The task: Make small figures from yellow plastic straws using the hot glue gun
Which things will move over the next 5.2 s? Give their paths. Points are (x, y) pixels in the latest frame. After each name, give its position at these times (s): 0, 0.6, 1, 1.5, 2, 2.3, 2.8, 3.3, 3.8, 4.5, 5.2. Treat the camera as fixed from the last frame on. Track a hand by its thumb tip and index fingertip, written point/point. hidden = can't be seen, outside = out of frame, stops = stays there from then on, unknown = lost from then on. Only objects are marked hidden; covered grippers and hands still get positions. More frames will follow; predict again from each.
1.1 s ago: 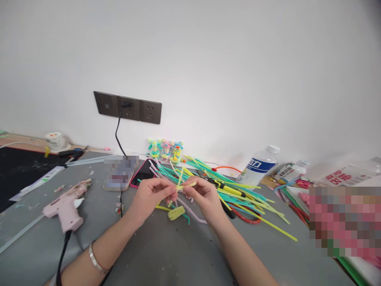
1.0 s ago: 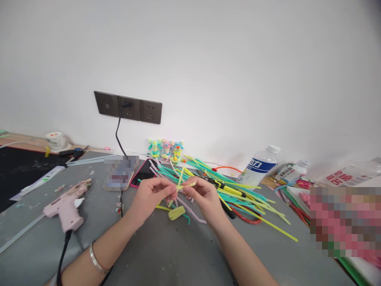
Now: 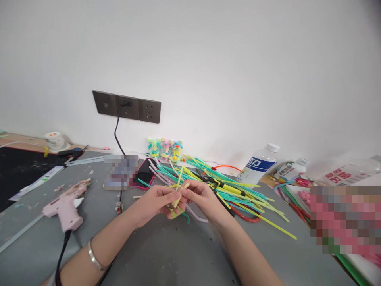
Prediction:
folded yellow pipe cleaner: (179, 195) (179, 193) (177, 185) (177, 187) (178, 187) (179, 187) (179, 188) (179, 198) (184, 213) (183, 203) (181, 199)
left hand: (183, 192)/(184, 206) (181, 188)/(176, 195) (172, 176)/(167, 181) (174, 178)/(171, 184) (175, 180)/(172, 184) (178, 183)/(172, 185) (177, 187)/(173, 187) (181, 204)/(177, 202) (188, 221)/(181, 203) (186, 203)/(185, 208) (184, 201)/(182, 206)
right hand: (180, 188)/(183, 198) (181, 185)/(185, 192) (186, 181)/(187, 189) (187, 182)/(188, 190) (188, 180)/(192, 190) (188, 180)/(192, 190) (186, 182)/(191, 192) (177, 190)/(183, 195) (182, 204)/(178, 202) (183, 194)/(187, 200) (183, 192)/(182, 196)

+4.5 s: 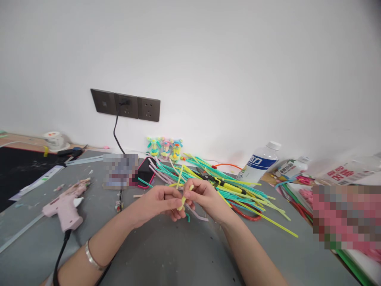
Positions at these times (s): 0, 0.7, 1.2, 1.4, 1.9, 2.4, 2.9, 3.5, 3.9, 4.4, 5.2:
folded yellow pipe cleaner: (183, 202) (182, 198) (178, 190) (178, 190) (180, 191) (180, 195) (180, 189) (175, 191) (179, 189) (181, 198) (181, 192)
left hand: (187, 202)/(185, 207) (184, 200)/(182, 206) (176, 179)/(171, 186) (175, 180)/(171, 187) (180, 194)/(181, 199) (183, 196)/(179, 201) (181, 188)/(178, 198) (174, 178)/(173, 186) (180, 186)/(174, 197) (187, 208)/(178, 216) (182, 189)/(179, 196)
right hand: (183, 193)/(187, 199) (183, 191)/(182, 196) (184, 187)/(184, 193) (183, 188)/(185, 195) (181, 191)/(184, 192) (179, 189)/(182, 189) (185, 184)/(186, 187) (177, 197)/(179, 198) (187, 185)/(188, 187) (183, 194)/(185, 195) (186, 186)/(187, 187)

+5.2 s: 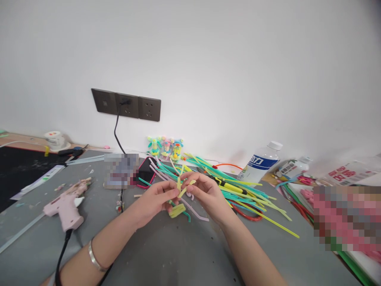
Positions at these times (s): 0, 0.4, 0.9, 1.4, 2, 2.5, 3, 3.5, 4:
folded yellow pipe cleaner: (182, 191) (178, 186) (183, 193) (179, 185) (174, 182) (175, 183) (182, 188) (184, 189) (186, 188)
left hand: (183, 189)/(180, 196) (177, 181)/(177, 189) (184, 191)/(184, 199) (180, 186)/(175, 193) (176, 179)/(173, 184) (178, 182)/(170, 180) (182, 191)/(178, 187) (179, 186)/(176, 184) (181, 189)/(180, 182)
right hand: (187, 186)/(188, 187) (202, 183)/(186, 184) (185, 184)/(186, 189) (182, 183)/(186, 187) (182, 183)/(187, 190) (178, 187)/(182, 193) (176, 188)/(178, 192) (178, 191)/(177, 189) (179, 190)/(179, 188)

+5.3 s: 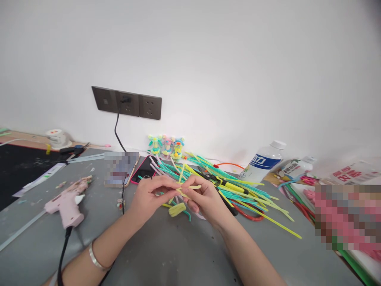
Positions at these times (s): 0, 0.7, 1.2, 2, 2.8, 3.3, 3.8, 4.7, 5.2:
folded yellow pipe cleaner: (186, 189) (187, 189) (187, 185) (180, 206) (180, 212) (179, 207) (177, 200) (180, 209) (180, 210)
left hand: (179, 191)/(181, 190) (180, 190)/(179, 192) (179, 185)/(176, 188) (187, 207)/(181, 212) (188, 212)/(177, 215) (186, 203)/(174, 209) (183, 195)/(174, 203) (189, 205)/(182, 216) (188, 204)/(185, 213)
right hand: (182, 187)/(183, 191) (183, 188)/(184, 189) (187, 185)/(188, 185) (182, 197)/(181, 198) (185, 199)/(189, 202) (185, 194)/(191, 200) (186, 192)/(188, 194) (186, 203)/(185, 201) (182, 197)/(184, 201)

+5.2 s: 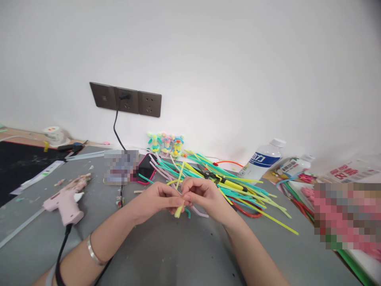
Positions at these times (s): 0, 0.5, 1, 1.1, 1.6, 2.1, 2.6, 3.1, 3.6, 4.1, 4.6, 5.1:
folded yellow pipe cleaner: (180, 207) (178, 189) (167, 181) (167, 183) (165, 178) (175, 192) (174, 187) (175, 188) (175, 190) (177, 189) (180, 183) (181, 182)
long yellow pipe cleaner: (179, 178) (179, 178) (179, 178) (178, 180) (186, 175) (192, 189) (187, 178) (187, 179) (187, 179) (190, 177) (193, 175) (195, 176)
left hand: (188, 201)/(185, 210) (181, 192)/(179, 198) (175, 177)/(171, 185) (175, 177)/(173, 184) (173, 172)/(174, 176) (182, 186)/(181, 194) (179, 181)/(179, 189) (180, 181)/(181, 189) (182, 185)/(183, 195) (182, 183)/(185, 193) (181, 185)/(180, 183) (180, 183)/(177, 184)
right hand: (181, 195)/(184, 199) (177, 186)/(181, 193) (181, 188)/(172, 189) (181, 189)/(173, 191) (203, 166)/(201, 172) (201, 165)/(199, 178) (182, 180)/(181, 183) (181, 184)/(182, 180) (179, 185)/(180, 182) (182, 183)/(184, 180) (187, 176)/(190, 175) (188, 177)/(191, 177)

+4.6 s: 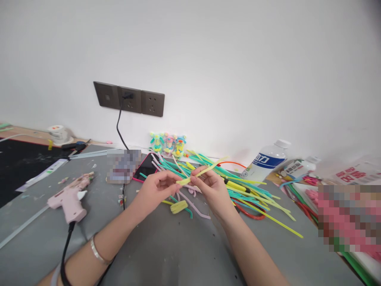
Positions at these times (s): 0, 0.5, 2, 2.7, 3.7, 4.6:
folded yellow pipe cleaner: (182, 183) (184, 182) (188, 192) (182, 186) (178, 185) (181, 204)
long yellow pipe cleaner: (196, 176) (199, 176) (208, 190) (204, 185) (201, 188) (195, 187)
left hand: (184, 185)/(183, 183) (183, 183)/(180, 184) (182, 190)/(179, 189) (181, 182)/(176, 186) (184, 188)/(180, 199) (190, 202)/(185, 208)
right hand: (190, 176)/(193, 175) (191, 177)/(193, 177) (198, 194)/(199, 195) (194, 189)/(196, 190) (183, 192)/(185, 193) (187, 195)/(188, 193)

